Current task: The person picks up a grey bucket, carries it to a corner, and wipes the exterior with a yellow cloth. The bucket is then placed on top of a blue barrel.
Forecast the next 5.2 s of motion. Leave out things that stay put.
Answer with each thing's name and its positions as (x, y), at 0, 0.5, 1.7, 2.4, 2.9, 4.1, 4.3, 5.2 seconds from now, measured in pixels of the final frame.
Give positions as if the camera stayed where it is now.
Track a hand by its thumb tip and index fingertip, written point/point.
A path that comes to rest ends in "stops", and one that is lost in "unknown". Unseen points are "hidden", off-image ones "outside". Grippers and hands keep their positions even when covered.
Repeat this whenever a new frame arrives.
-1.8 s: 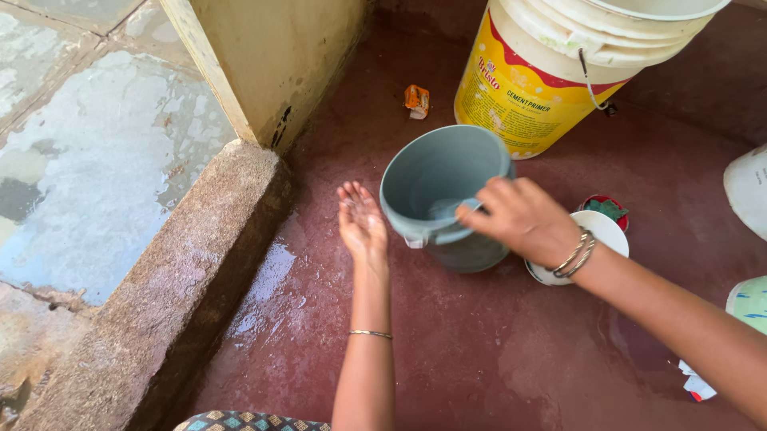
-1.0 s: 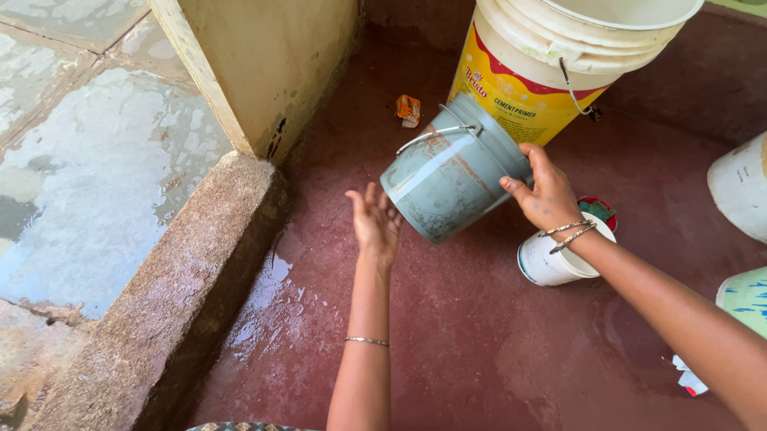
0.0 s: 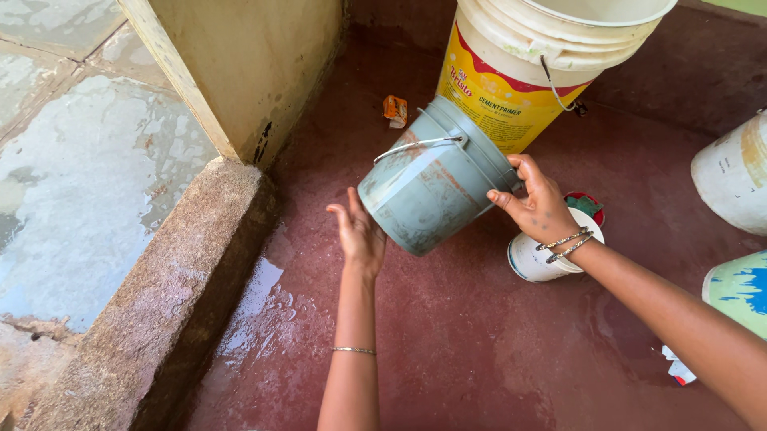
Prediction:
grey bucket with wire handle: (436, 178) (446, 162) (429, 184) (447, 166) (458, 169) (433, 189) (442, 177) (445, 175)
left hand: (327, 204)/(353, 187) (358, 214)/(401, 209) (381, 207)/(360, 186) (389, 211)/(370, 196) (392, 215)/(380, 202) (384, 223)/(365, 211) (388, 219)/(371, 209) (387, 230)/(375, 218)
right hand: (491, 195)/(504, 164) (489, 186)/(509, 157) (474, 221)/(483, 219) (433, 236)/(421, 236) (431, 246)/(425, 244) (503, 236)/(493, 232) (452, 253)/(439, 250) (434, 258)/(428, 252)

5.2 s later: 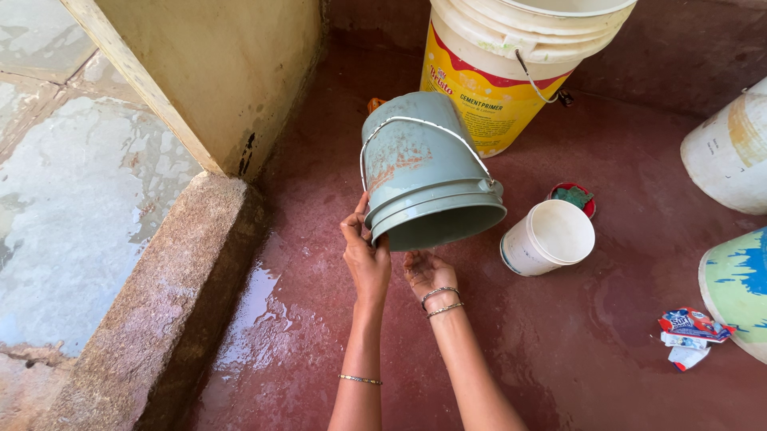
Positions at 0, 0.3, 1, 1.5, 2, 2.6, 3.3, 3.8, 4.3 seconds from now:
grey bucket with wire handle: (428, 171) (396, 179) (394, 214) (399, 203) (420, 189) (450, 206) (469, 167) stops
left hand: (377, 231)/(363, 221) (352, 236)/(342, 216) (347, 241)/(339, 249) (349, 233)/(344, 237) (369, 225)/(356, 215) (401, 224)/(383, 193) (414, 238)/(390, 187) stops
right hand: (428, 255)/(420, 251) (467, 230)/(464, 223) (434, 118)/(413, 123) (475, 176)/(470, 170) (457, 225)/(466, 200) (494, 226)/(504, 211) (510, 233)/(536, 190) stops

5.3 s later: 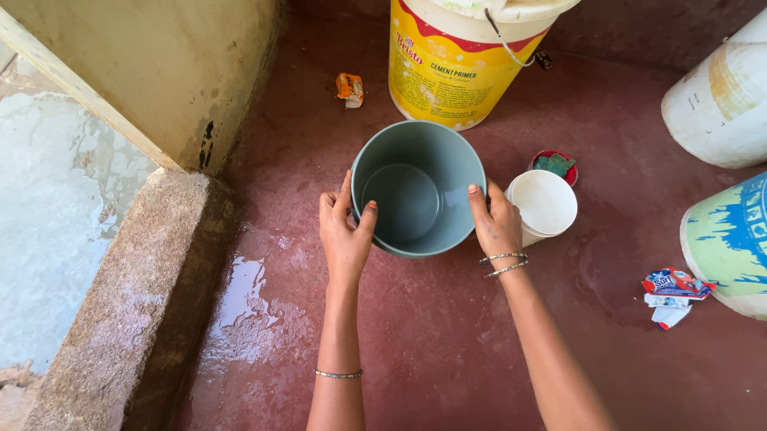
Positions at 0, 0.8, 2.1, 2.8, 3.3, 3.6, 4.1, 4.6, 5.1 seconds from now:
grey bucket with wire handle: (418, 188) (414, 186) (376, 275) (322, 305) (271, 380) outside hidden outside outside
small white plastic tub: (538, 206) (538, 206) (452, 219) (467, 273) (553, 394) outside hidden hidden hidden
left hand: (372, 206)/(351, 174) (381, 208)/(339, 187) (330, 255)/(327, 235) (254, 296)/(241, 264) (110, 382)/(110, 330) outside unknown
right hand: (471, 184)/(476, 176) (495, 214)/(527, 190) (452, 246)/(445, 230) (480, 288)/(451, 260) (538, 363)/(494, 312) (597, 427)/(536, 389) outside unknown

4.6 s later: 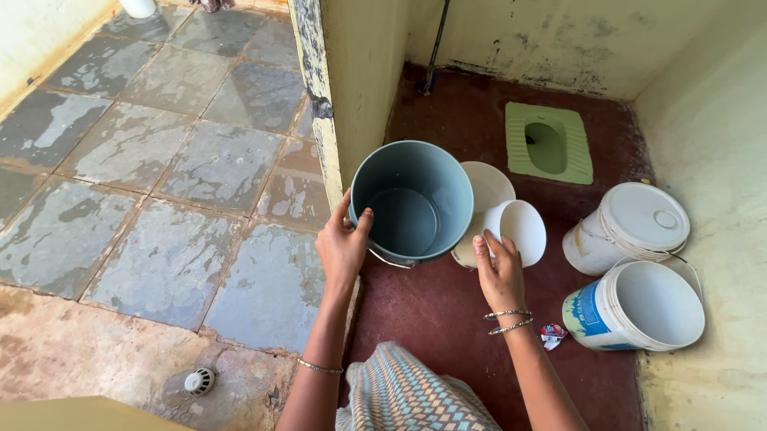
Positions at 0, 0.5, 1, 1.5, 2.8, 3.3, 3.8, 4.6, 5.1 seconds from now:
grey bucket with wire handle: (411, 202) (424, 183) (462, 183) (454, 175) (391, 196) (387, 211) (411, 181) (450, 208) (454, 227)
small white plastic tub: (503, 236) (508, 250) (536, 242) (538, 233) (505, 242) (491, 175) hidden hidden hidden
left hand: (368, 215)/(346, 193) (374, 220)/(375, 214) (405, 220)/(418, 224) (422, 225)/(429, 227) (375, 225)/(362, 231) (379, 244)/(351, 240) (393, 211)/(361, 191) (428, 198)/(393, 181) (442, 196)/(400, 172)
right hand: (476, 240)/(485, 233) (485, 250)/(496, 242) (499, 248)/(517, 238) (500, 241)/(519, 231) (496, 259)/(493, 249) (492, 205)/(489, 190) (457, 212)/(471, 181) (472, 242)/(500, 194) (484, 227)/(500, 197)

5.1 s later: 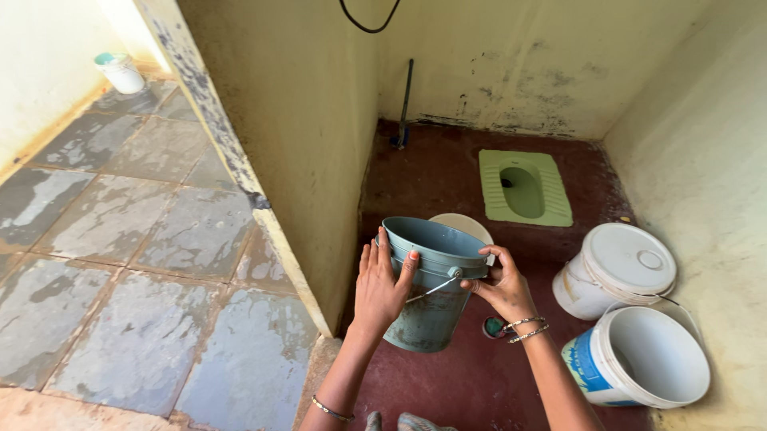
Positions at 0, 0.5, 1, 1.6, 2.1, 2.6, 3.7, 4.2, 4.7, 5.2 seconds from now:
grey bucket with wire handle: (431, 283) (432, 285) (423, 290) (418, 274) (408, 279) (381, 276) (195, 330) (59, 404) outside outside
left hand: (416, 254)/(378, 229) (434, 292)/(399, 224) (417, 274)/(397, 237) (409, 259)/(381, 231) (408, 263)/(382, 236) (388, 258)/(356, 237) (180, 311)/(139, 306) (48, 384)/outside outside outside
right hand: (462, 283)/(480, 251) (468, 282)/(484, 249) (459, 271)/(470, 230) (447, 245)/(463, 206) (428, 258)/(437, 218) (393, 281)/(401, 238) (196, 298)/(198, 252) (60, 391)/(49, 325) outside outside

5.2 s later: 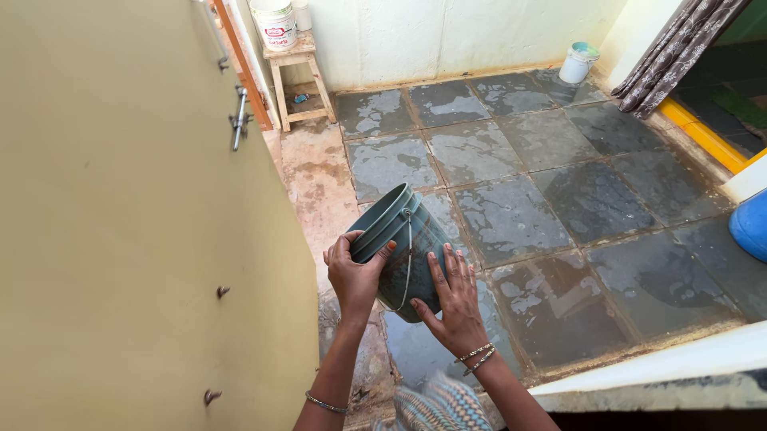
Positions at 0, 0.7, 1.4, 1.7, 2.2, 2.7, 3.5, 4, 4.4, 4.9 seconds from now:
grey bucket with wire handle: (401, 253) (424, 203) (427, 205) (445, 210) (502, 247) (603, 343) (689, 410) outside outside outside
left hand: (394, 245)/(363, 238) (412, 196)/(385, 190) (406, 201)/(387, 206) (404, 215)/(395, 215) (484, 255)/(465, 243) (584, 348)/(611, 339) outside outside outside outside
right hand: (412, 300)/(432, 252) (442, 255)/(465, 215) (446, 246)/(477, 207) (465, 251)/(503, 218) (524, 313)/(570, 295) (577, 377)/(648, 356) outside outside outside outside

